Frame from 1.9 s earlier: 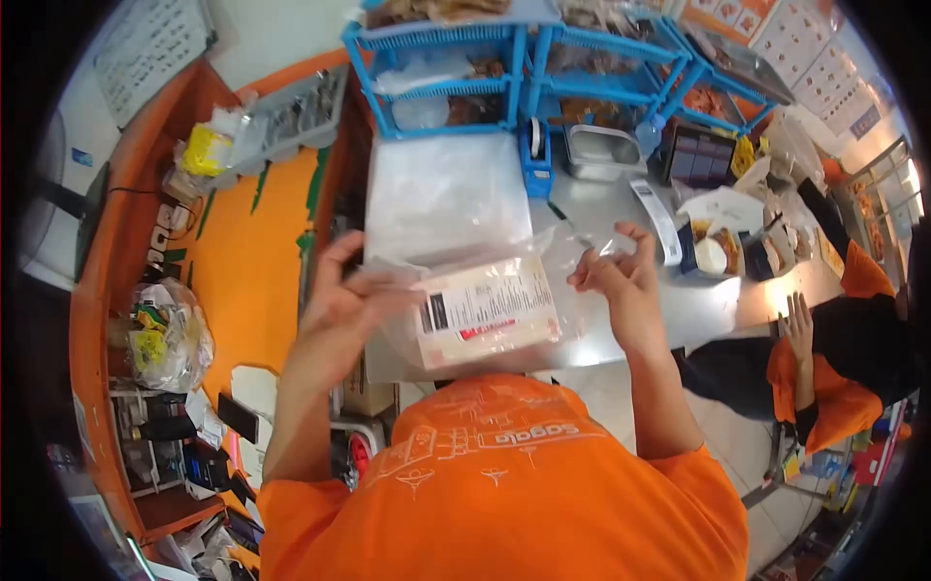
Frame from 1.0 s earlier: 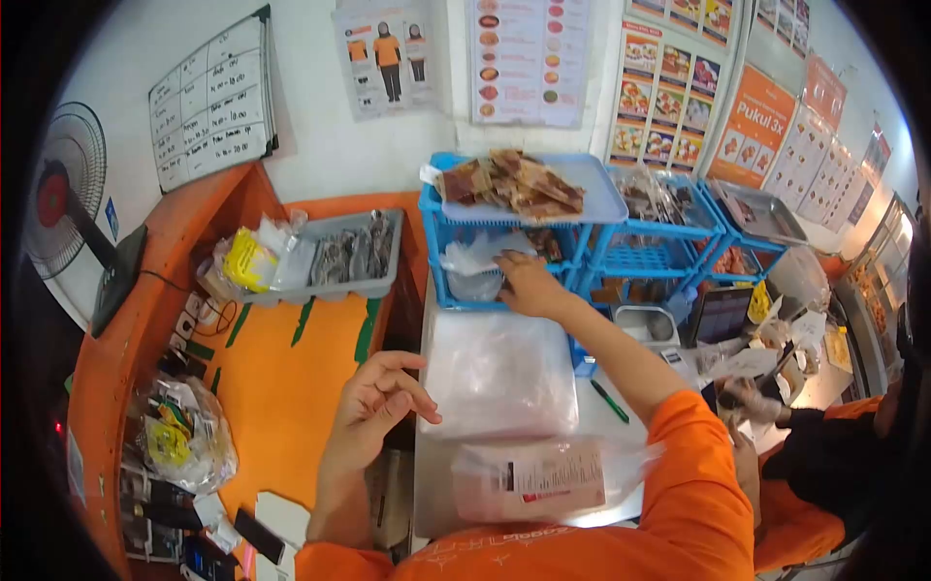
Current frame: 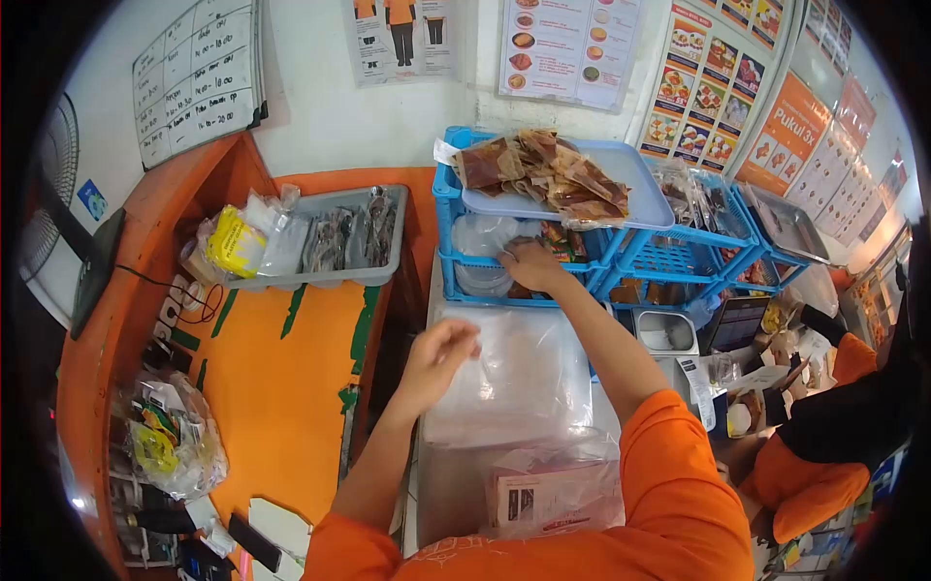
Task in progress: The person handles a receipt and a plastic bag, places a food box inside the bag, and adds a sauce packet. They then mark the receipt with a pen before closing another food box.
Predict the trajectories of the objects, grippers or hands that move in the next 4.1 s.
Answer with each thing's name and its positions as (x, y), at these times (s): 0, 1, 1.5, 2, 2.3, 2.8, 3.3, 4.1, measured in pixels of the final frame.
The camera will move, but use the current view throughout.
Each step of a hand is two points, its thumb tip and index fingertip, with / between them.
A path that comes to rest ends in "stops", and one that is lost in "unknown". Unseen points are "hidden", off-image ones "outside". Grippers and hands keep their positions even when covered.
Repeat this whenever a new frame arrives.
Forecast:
small clear plastic piece: (484, 235) (494, 252) (494, 257) (485, 259) (486, 259) (487, 262) (484, 258) (685, 446)
left hand: (471, 339)/(474, 333) (485, 267)/(477, 258) (484, 261)/(478, 263) (489, 266)/(456, 264) (487, 271)/(453, 270) (484, 276)/(472, 269) (482, 270)/(478, 275) (551, 481)/(564, 456)
right hand: (501, 261)/(503, 248) (520, 304)/(513, 265) (527, 289)/(515, 265) (507, 250)/(505, 255) (521, 238)/(519, 239) (522, 278)/(515, 249) (517, 261)/(510, 246) (665, 362)/(631, 381)

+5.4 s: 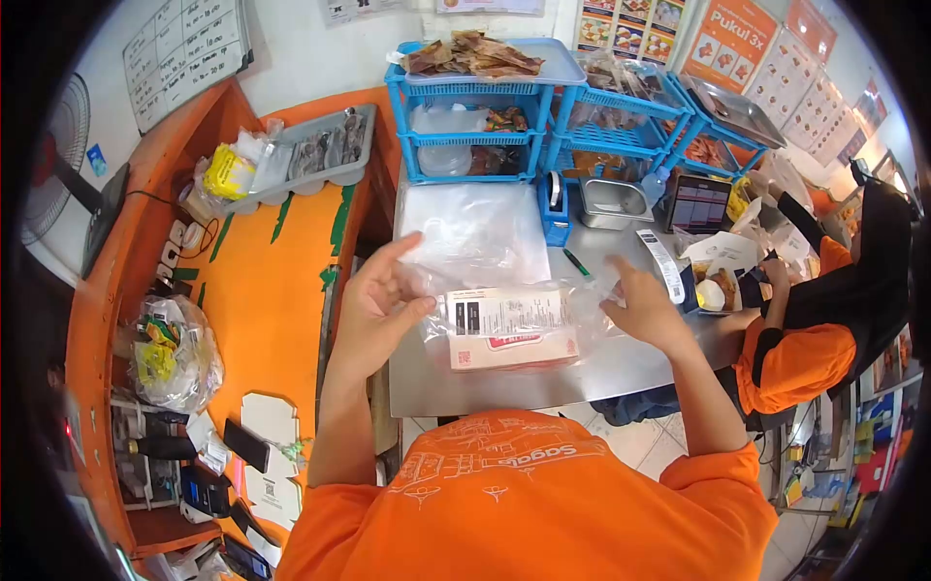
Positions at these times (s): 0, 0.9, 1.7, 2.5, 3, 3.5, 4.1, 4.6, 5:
food box in clear plastic bag: (509, 325) (491, 354) (503, 357) (493, 352) (499, 360) (505, 350) (524, 363) (509, 351) (502, 359)
left hand: (424, 304)/(411, 236) (452, 389)/(440, 290) (479, 333)/(478, 331) (487, 345)/(486, 323) (530, 342)/(549, 327) (522, 358)/(528, 347) (529, 346)/(535, 341) (518, 354)/(527, 341) (520, 350)/(508, 345)
right hand: (600, 308)/(609, 255) (519, 381)/(532, 315) (508, 323)/(506, 318) (472, 321)/(478, 313) (438, 340)/(463, 331) (460, 362)/(486, 358) (467, 418)/(479, 410) (551, 324)/(544, 314) (462, 280)/(450, 305)

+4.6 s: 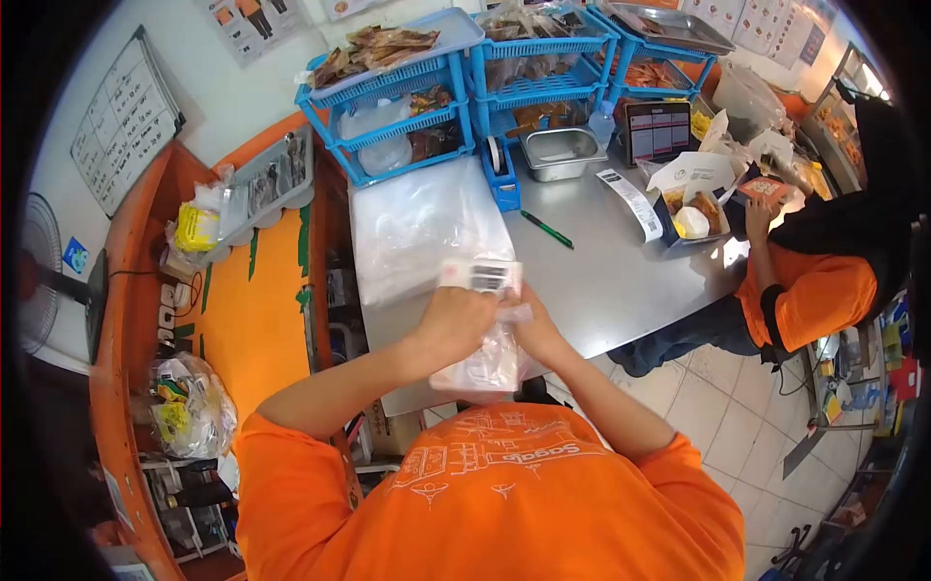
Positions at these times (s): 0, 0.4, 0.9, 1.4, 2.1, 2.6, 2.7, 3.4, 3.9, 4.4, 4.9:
food box in clear plastic bag: (480, 328) (472, 338) (462, 351) (464, 344) (475, 333) (462, 342) (457, 342) (463, 339) stops
left hand: (474, 331)/(480, 316) (475, 326)/(461, 324) (458, 337)/(452, 327) (440, 342)/(452, 327) (449, 342)/(453, 327) (446, 321)/(450, 306) (447, 322)/(448, 310) (449, 325)/(451, 314) (451, 325)/(451, 318) (448, 332)/(451, 325) (453, 352)/(464, 324)
right hand: (504, 293)/(501, 283) (400, 271)/(401, 298) (558, 156)/(559, 155) (560, 127)/(560, 127) (495, 305)/(488, 301) (481, 321)/(475, 316) (481, 322)/(474, 316) (466, 328)/(463, 326) (465, 336)/(466, 333) (478, 320)/(474, 311) (500, 304)/(497, 306)

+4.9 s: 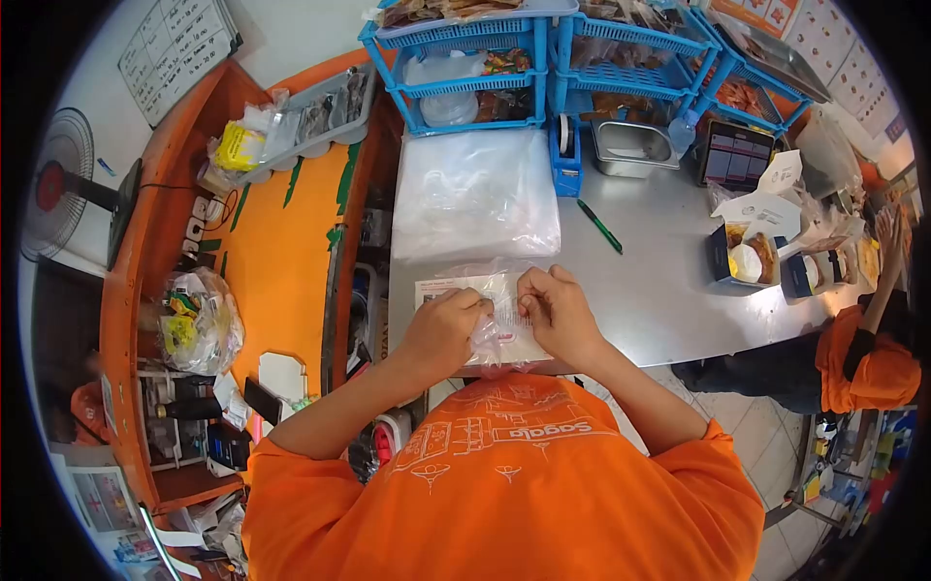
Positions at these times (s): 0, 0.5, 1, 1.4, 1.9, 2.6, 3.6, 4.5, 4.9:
food box in clear plastic bag: (487, 317) (498, 324) (287, 258) (246, 200) stops
green pen: (599, 227) (599, 227) (599, 227) (599, 227) (600, 240) (712, 325) stops
left hand: (471, 337)/(490, 312) (460, 330)/(464, 297) (222, 239)/(223, 237) (211, 179)/(209, 189) (442, 248)/(443, 228) (580, 272)/(577, 253) (576, 270)/(576, 257) stops
right hand: (532, 300)/(528, 302) (537, 314)/(531, 312) (452, 300)/(454, 297) (528, 328)/(535, 326) (590, 237)/(594, 229) (698, 320)/(706, 317) stops

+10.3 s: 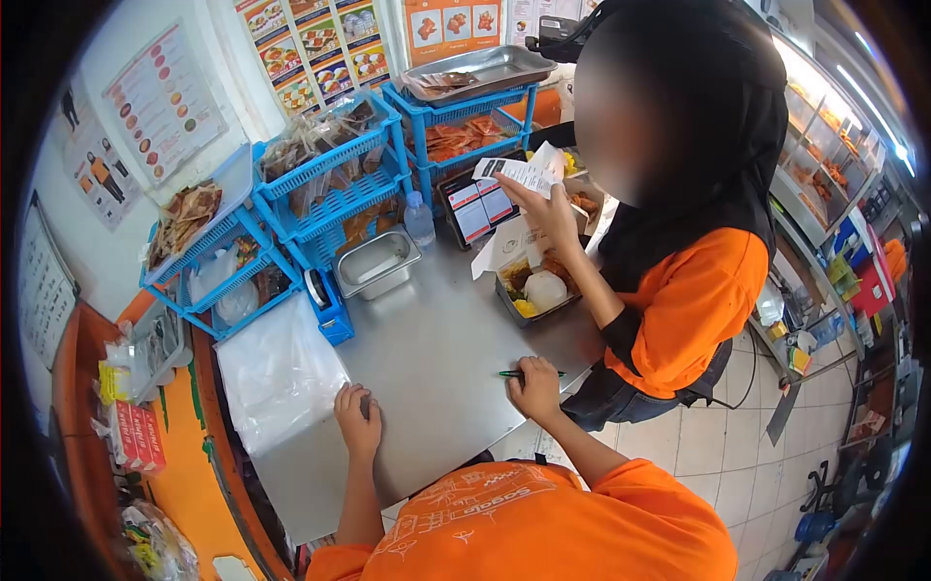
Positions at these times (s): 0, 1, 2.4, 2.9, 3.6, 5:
green pen: (529, 373) hidden (482, 397) (429, 390) (432, 408) (434, 422)
long paper receipt: (514, 173) (514, 173) (346, 406) (358, 395) (371, 393) (365, 379)
orange sauce packet: hidden (580, 165) (580, 165) (460, 332) (432, 338) (432, 338)
left hand: (371, 404)/(367, 395) (370, 403)/(366, 395) (400, 413)/(381, 380) (407, 420)/(385, 381) (405, 428)/(391, 391) (403, 425)/(391, 389)
right hand: (515, 378)/(522, 371) (509, 381)/(514, 370) (462, 403)/(453, 388) (419, 372)/(417, 355) (401, 400)/(413, 407) (410, 403)/(420, 411)

